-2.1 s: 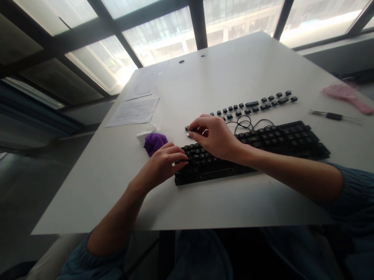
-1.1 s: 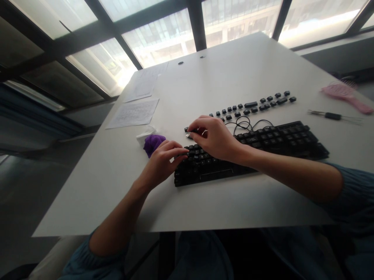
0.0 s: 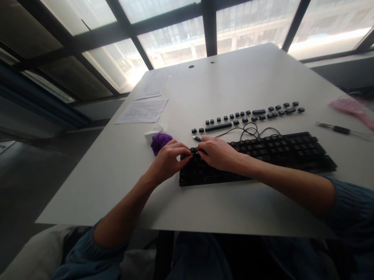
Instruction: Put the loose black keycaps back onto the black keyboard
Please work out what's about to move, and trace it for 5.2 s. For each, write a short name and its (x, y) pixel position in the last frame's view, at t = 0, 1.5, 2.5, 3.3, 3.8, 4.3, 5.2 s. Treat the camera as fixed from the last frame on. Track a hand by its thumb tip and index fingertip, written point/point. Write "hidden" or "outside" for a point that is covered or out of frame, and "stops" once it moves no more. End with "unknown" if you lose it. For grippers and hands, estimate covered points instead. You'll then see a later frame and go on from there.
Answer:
purple cloth: (160, 142) (160, 142) (160, 142) (160, 142) (160, 142) (160, 142) (168, 145)
left hand: (190, 157)/(192, 158) (192, 155)/(196, 153) (192, 157)/(195, 158) (192, 158)/(195, 159) (193, 156)/(197, 160) (192, 153)/(196, 155) (166, 133)/(166, 125)
right hand: (199, 152)/(202, 156) (200, 152)/(202, 155) (198, 151)/(202, 156) (198, 152)/(201, 156) (199, 152)/(201, 156) (199, 152)/(201, 157) (225, 121)/(217, 122)

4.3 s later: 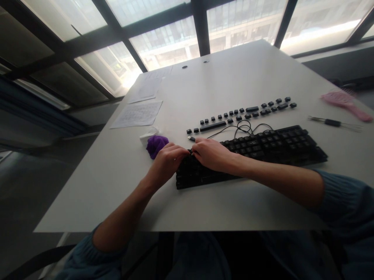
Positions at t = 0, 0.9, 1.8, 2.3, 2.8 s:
purple cloth: (156, 145) (163, 148) (186, 171) (188, 177) (190, 183)
small black keycap: (191, 152) hidden (205, 133) stops
left hand: (187, 154)/(191, 156) (160, 136)/(160, 127) (186, 162)/(188, 153) (184, 150)/(185, 139) (183, 158)/(185, 150)
right hand: (194, 152)/(197, 157) (218, 121)/(210, 122) (181, 141)/(177, 143) (160, 167)/(159, 158) (159, 152)/(154, 138)

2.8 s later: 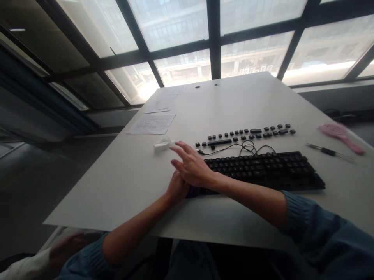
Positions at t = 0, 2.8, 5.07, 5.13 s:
purple cloth: (196, 191) (197, 165) (248, 145) (242, 138)
left hand: (193, 167)/(194, 160) (233, 167)/(238, 159) (247, 137)/(250, 146) (237, 129)/(242, 140)
right hand: (174, 159)/(171, 146) (206, 160)/(202, 151) (285, 120)/(263, 117) (298, 112)/(274, 110)

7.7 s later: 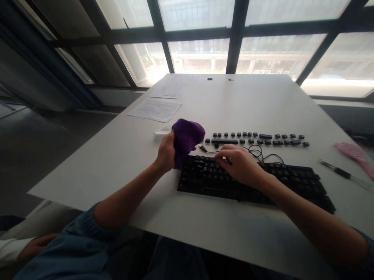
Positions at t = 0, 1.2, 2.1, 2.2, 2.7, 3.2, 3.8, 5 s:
purple cloth: (187, 138) (164, 153) stops
left hand: (177, 127)/(182, 132) (201, 175)/(204, 175) (195, 170)/(198, 170) (194, 169)/(197, 168) (191, 172)/(199, 171) (196, 176)/(198, 174) (198, 175)/(204, 167) (197, 174)/(206, 163)
right hand: (219, 158)/(215, 161) (208, 178)/(206, 178) (201, 178)/(202, 180) (199, 178)/(202, 179) (202, 175)/(201, 178) (207, 175)/(201, 173) (208, 175)/(203, 177) (209, 176)/(203, 176)

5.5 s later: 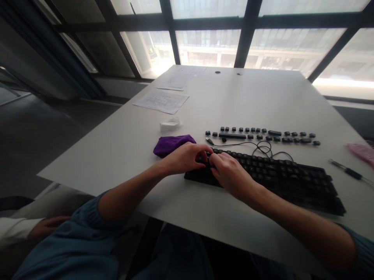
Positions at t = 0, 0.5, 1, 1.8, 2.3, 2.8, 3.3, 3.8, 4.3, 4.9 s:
left hand: (204, 166)/(214, 155) (204, 166)/(214, 155) (204, 166)/(214, 155) (204, 166)/(214, 156) (204, 164)/(213, 156) (205, 167)/(210, 164) (207, 164)/(210, 165) (204, 165)/(216, 152) (204, 164)/(217, 150) (205, 166)/(216, 154)
right hand: (217, 166)/(210, 167) (216, 166)/(210, 167) (217, 167)/(212, 169) (212, 168)/(213, 177) (221, 151)/(217, 156) (220, 152)/(217, 157) (216, 165)/(214, 170) (211, 169)/(211, 168) (209, 166)/(209, 167) (211, 164)/(209, 167)

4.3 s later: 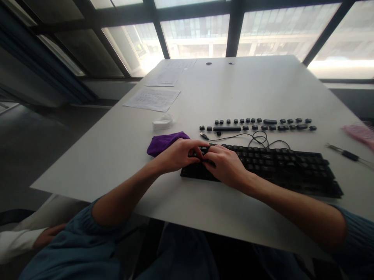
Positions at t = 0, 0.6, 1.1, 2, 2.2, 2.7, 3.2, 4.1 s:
left hand: (199, 161)/(211, 145) (200, 162)/(211, 149) (195, 155)/(202, 141) (200, 163)/(208, 152) (200, 162)/(208, 152) (202, 161)/(208, 153) (199, 161)/(207, 151) (201, 155)/(203, 156)
right hand: (205, 162)/(204, 163) (206, 160)/(205, 163) (211, 151)/(210, 155) (206, 162)/(205, 166) (205, 161)/(206, 167) (205, 161)/(209, 167) (205, 166)/(208, 171) (220, 149)/(216, 154)

